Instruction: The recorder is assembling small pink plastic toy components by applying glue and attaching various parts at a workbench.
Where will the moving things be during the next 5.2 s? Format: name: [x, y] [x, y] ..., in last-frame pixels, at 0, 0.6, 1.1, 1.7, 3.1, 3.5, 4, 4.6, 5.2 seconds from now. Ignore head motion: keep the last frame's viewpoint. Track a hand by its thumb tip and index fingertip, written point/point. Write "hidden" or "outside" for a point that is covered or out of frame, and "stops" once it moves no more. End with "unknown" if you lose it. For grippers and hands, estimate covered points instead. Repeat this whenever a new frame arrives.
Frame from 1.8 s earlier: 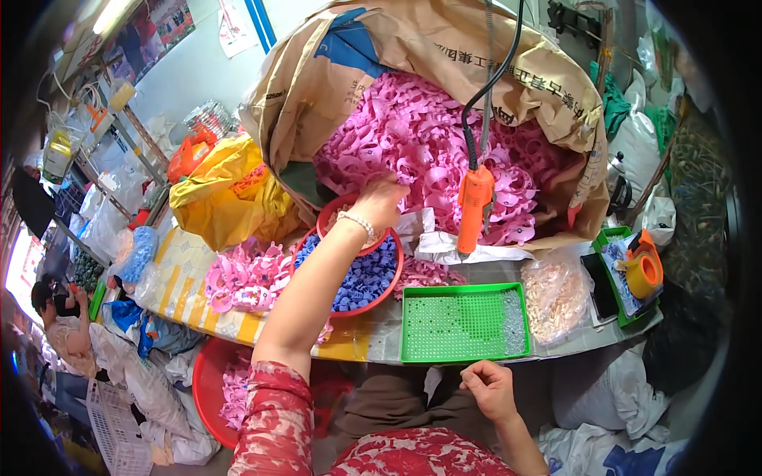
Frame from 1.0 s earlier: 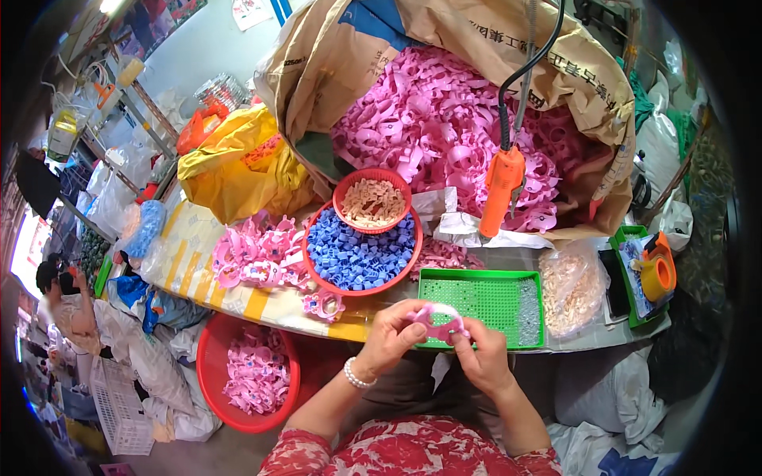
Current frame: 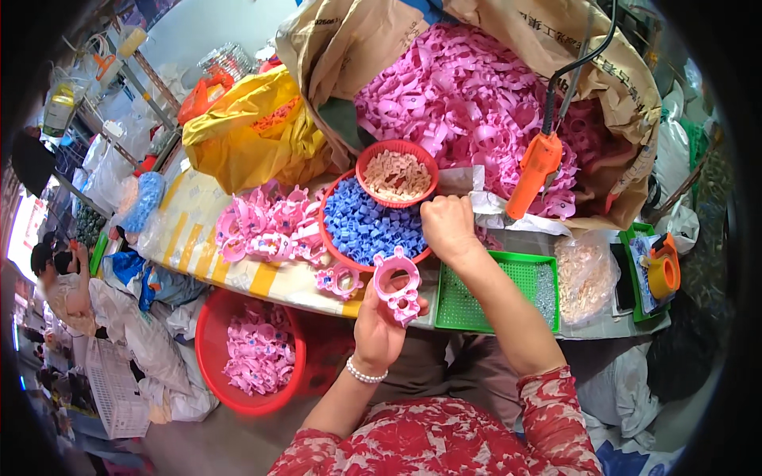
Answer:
pink bear-shaped toy shell: [398, 286] [383, 277] [399, 284] [414, 295] [434, 305] [433, 300] [438, 301] [437, 304] [439, 308]
small blue plastic insert: hidden [415, 266] [427, 295] [435, 315] [430, 324] [431, 320] [433, 322] [435, 325] [434, 328]
left hand: [370, 285]/[398, 268] [381, 282]/[385, 261] [418, 299]/[410, 267] [428, 308]/[424, 282] [404, 303]/[436, 286] [402, 298]/[436, 283] [409, 298]/[441, 285] [407, 305]/[437, 287] [408, 305]/[442, 292]
right hand: [430, 216]/[432, 219] [427, 274]/[427, 262] [449, 297]/[446, 283] [452, 321]/[441, 307] [441, 322]/[452, 325] [440, 320]/[456, 321] [455, 336]/[443, 323] [445, 330]/[451, 332] [450, 331]/[452, 327]

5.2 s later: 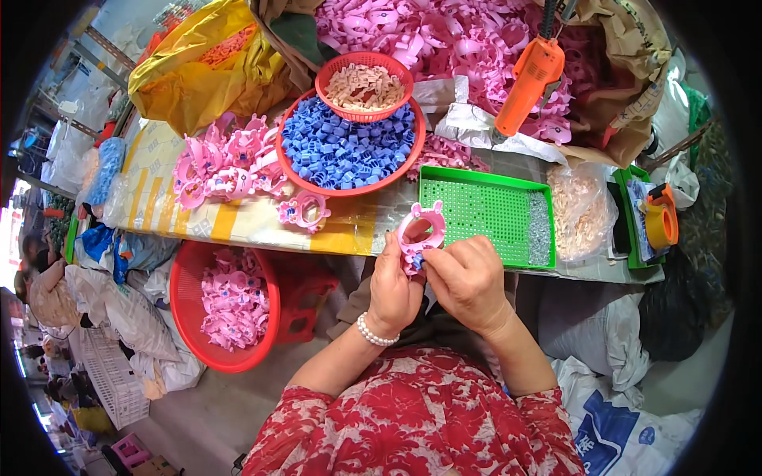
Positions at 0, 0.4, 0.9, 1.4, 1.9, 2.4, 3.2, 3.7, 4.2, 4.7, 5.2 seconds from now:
pink bear-shaped toy shell: [420, 237] [423, 239] [426, 242] [424, 238] [446, 245] [458, 244] [454, 249] [448, 256] [449, 247] [458, 239] [460, 234]
small blue plastic insert: [416, 261] [422, 261] [420, 264] [419, 266] [438, 267] [447, 264] hidden hidden hidden [449, 262] [451, 259]
right hand: [435, 264]/[437, 260] [436, 265]/[439, 262] [436, 262]/[444, 256] [433, 253]/[453, 228] [460, 223]/[465, 231] [476, 228]/[487, 238] [580, 233]/[577, 234] [571, 230]/[573, 225] [566, 241]/[570, 238] [498, 269]/[496, 259] [487, 268]/[483, 263]

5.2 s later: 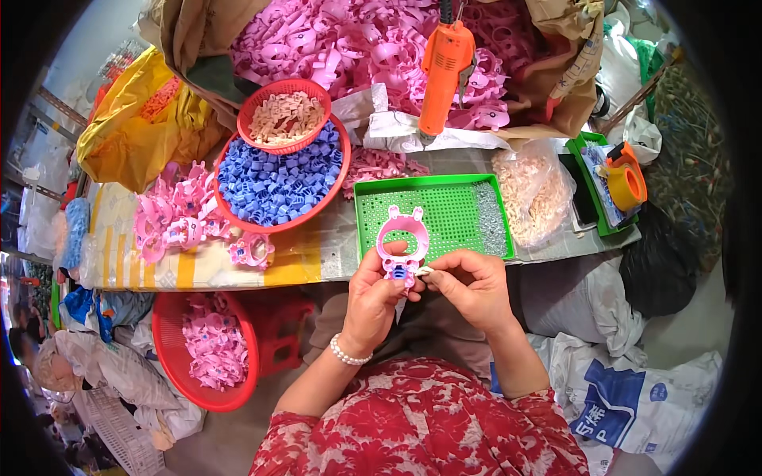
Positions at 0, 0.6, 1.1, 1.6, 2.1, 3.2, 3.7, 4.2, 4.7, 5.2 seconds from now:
pink bear-shaped toy shell: [402, 245] [409, 258] [414, 279] [419, 288] [420, 277] [316, 250] [298, 254] [297, 255] [296, 244] [321, 246]
small blue plastic insert: [398, 271] [404, 283] [407, 297] [413, 304] [411, 300] [323, 274] [305, 281] [304, 280] [317, 275] [330, 270]
small cream plastic piece: [424, 271] [408, 268] [406, 285] [410, 292] [405, 287] hidden hidden hidden hidden [319, 268]
small cream plastic piece: hidden hidden hidden hidden hidden hidden hidden [289, 117] [337, 250] [365, 270]
left hand: [402, 280]/[404, 245] [386, 276]/[407, 249] [394, 280]/[421, 263] [401, 286]/[426, 272] [395, 286]/[418, 260] [308, 261]/[317, 246] [287, 269]/[298, 249] [286, 269]/[297, 250] [306, 262]/[300, 243] [353, 268]/[326, 246]
right hand: [434, 275]/[429, 270] [427, 274]/[426, 266] [431, 293]/[422, 285] [435, 299]/[420, 291] [430, 296]/[422, 282] [430, 215]/[427, 210] [303, 118]/[294, 114] [302, 116]/[304, 112] [344, 242]/[345, 243] [370, 265]/[370, 265]

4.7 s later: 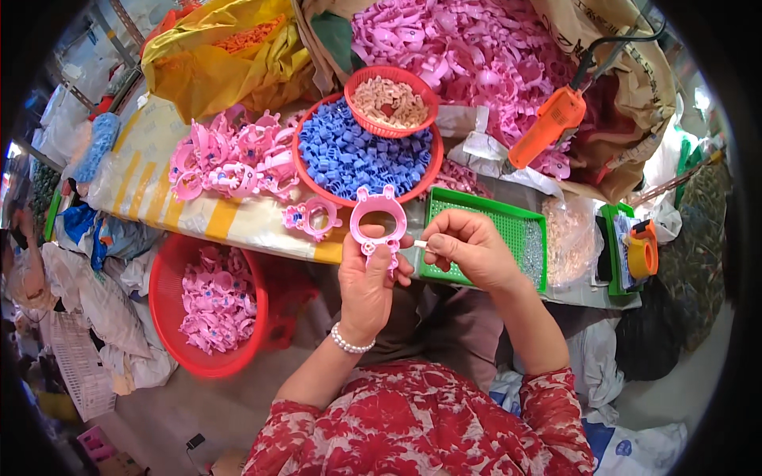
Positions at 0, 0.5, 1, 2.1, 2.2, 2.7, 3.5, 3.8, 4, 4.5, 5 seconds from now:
pink bear-shaped toy shell: [377, 226] [395, 236] [411, 241] [434, 249] [433, 249] [444, 254] [441, 251] [440, 254] [442, 258] [445, 269] [449, 274]
small blue plastic insert: [383, 262] [397, 261] [417, 264] [434, 271] [434, 272] hidden hidden [439, 276] [439, 280] hidden hidden
small cream plastic piece: hidden [387, 257] hidden hidden hidden hidden hidden [429, 269] [431, 270] hidden hidden
small cream plastic piece: [420, 244] [430, 270] [445, 267] [442, 261] [441, 261] [443, 265] [445, 270] [446, 267] [450, 276] hidden hidden
left hand: [385, 247]/[380, 227] [421, 265]/[398, 237] [420, 262]/[413, 236] [439, 279]/[431, 241] [439, 278]/[432, 240] [444, 285]/[440, 252] [441, 281]/[437, 246] [428, 274]/[434, 243] [422, 268]/[441, 248] [444, 284]/[449, 263] [444, 280]/[445, 263]
right hand: [432, 239]/[428, 240] [438, 266]/[435, 266] [450, 276]/[459, 277] [449, 261]/[452, 268] [449, 262]/[451, 268] [458, 264]/[460, 274] [454, 267]/[462, 268] [454, 265]/[464, 251] [477, 243]/[469, 239] [472, 249]/[460, 248] [475, 259]/[468, 257]

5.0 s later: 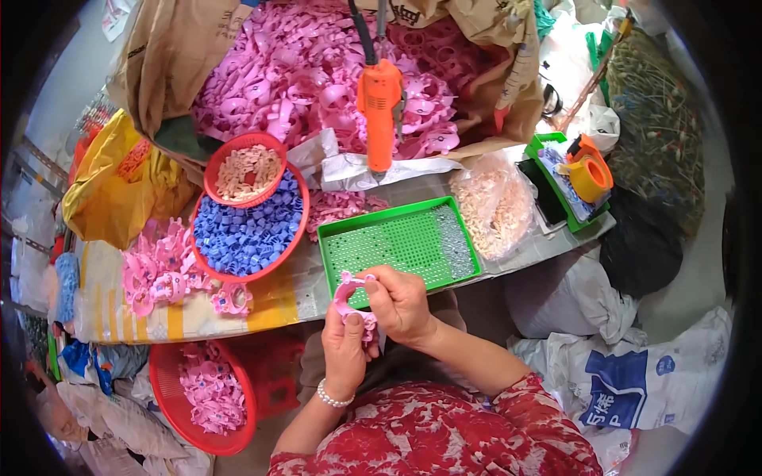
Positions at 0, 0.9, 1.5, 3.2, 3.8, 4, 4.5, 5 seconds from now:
pink bear-shaped toy shell: [355, 303] [323, 295] [337, 285] [352, 309] [360, 302] [359, 298] [342, 297] [352, 291]
small pink plastic bracket: hidden hidden [362, 301] [377, 325] [382, 308] [382, 303] [347, 312] [354, 307]
left hand: [352, 311]/[356, 292] [316, 302]/[320, 279] [321, 292]/[348, 273] [341, 314]/[377, 299] [339, 311]/[373, 296] [338, 305]/[365, 301] [337, 305]/[345, 293] [356, 309]/[354, 287]
right hand: [368, 282]/[365, 282] [374, 201]/[382, 201] [367, 318]/[356, 303] [375, 336]/[382, 327] [379, 325]/[389, 325] [380, 315]/[389, 315] [367, 330]/[379, 269] [368, 328]/[354, 261]

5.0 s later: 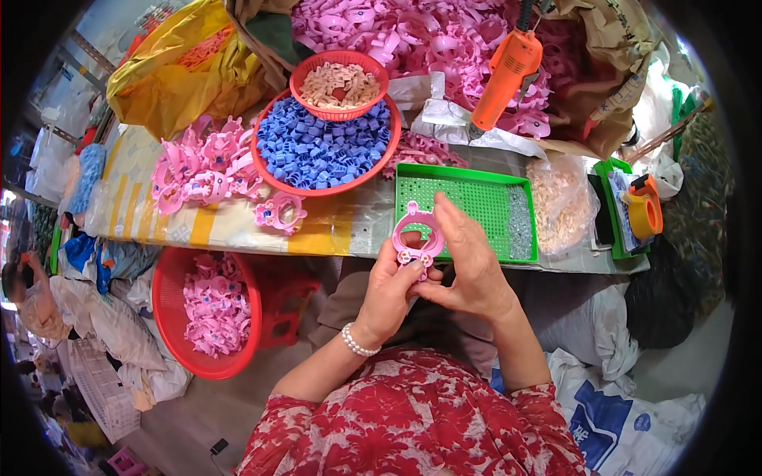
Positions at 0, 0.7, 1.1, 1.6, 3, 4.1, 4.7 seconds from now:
pink bear-shaped toy shell: [418, 238] [404, 240] [394, 234] [400, 234] [420, 242] [437, 255] [435, 257]
small blue plastic insert: hidden hidden hidden hidden [418, 269] [434, 281] [433, 282]
small cream plastic piece: [405, 257] hidden hidden hidden [409, 261] [425, 273] [424, 274]
small cream plastic piece: [425, 259] hidden hidden hidden [431, 262] [447, 275] [445, 275]
small pink plastic bracket: [414, 255] [404, 253] [394, 251] [401, 253] [420, 259] [436, 271] [434, 272]
orange electric screwdriver: [507, 79] [507, 79] [507, 83] [546, 147] [566, 207] [561, 252] [549, 253]
left hand: [417, 257]/[419, 235] [407, 259]/[407, 241] [398, 253]/[399, 239] [405, 255]/[405, 241] [433, 280]/[425, 250] [451, 292]/[443, 261] [449, 290]/[441, 262]
right hand: [421, 281]/[440, 206] [502, 178]/[524, 130] [508, 110]/[499, 77] [514, 184]/[508, 145] [529, 214]/[532, 203] [516, 310]/[507, 242] [492, 292]/[495, 240]

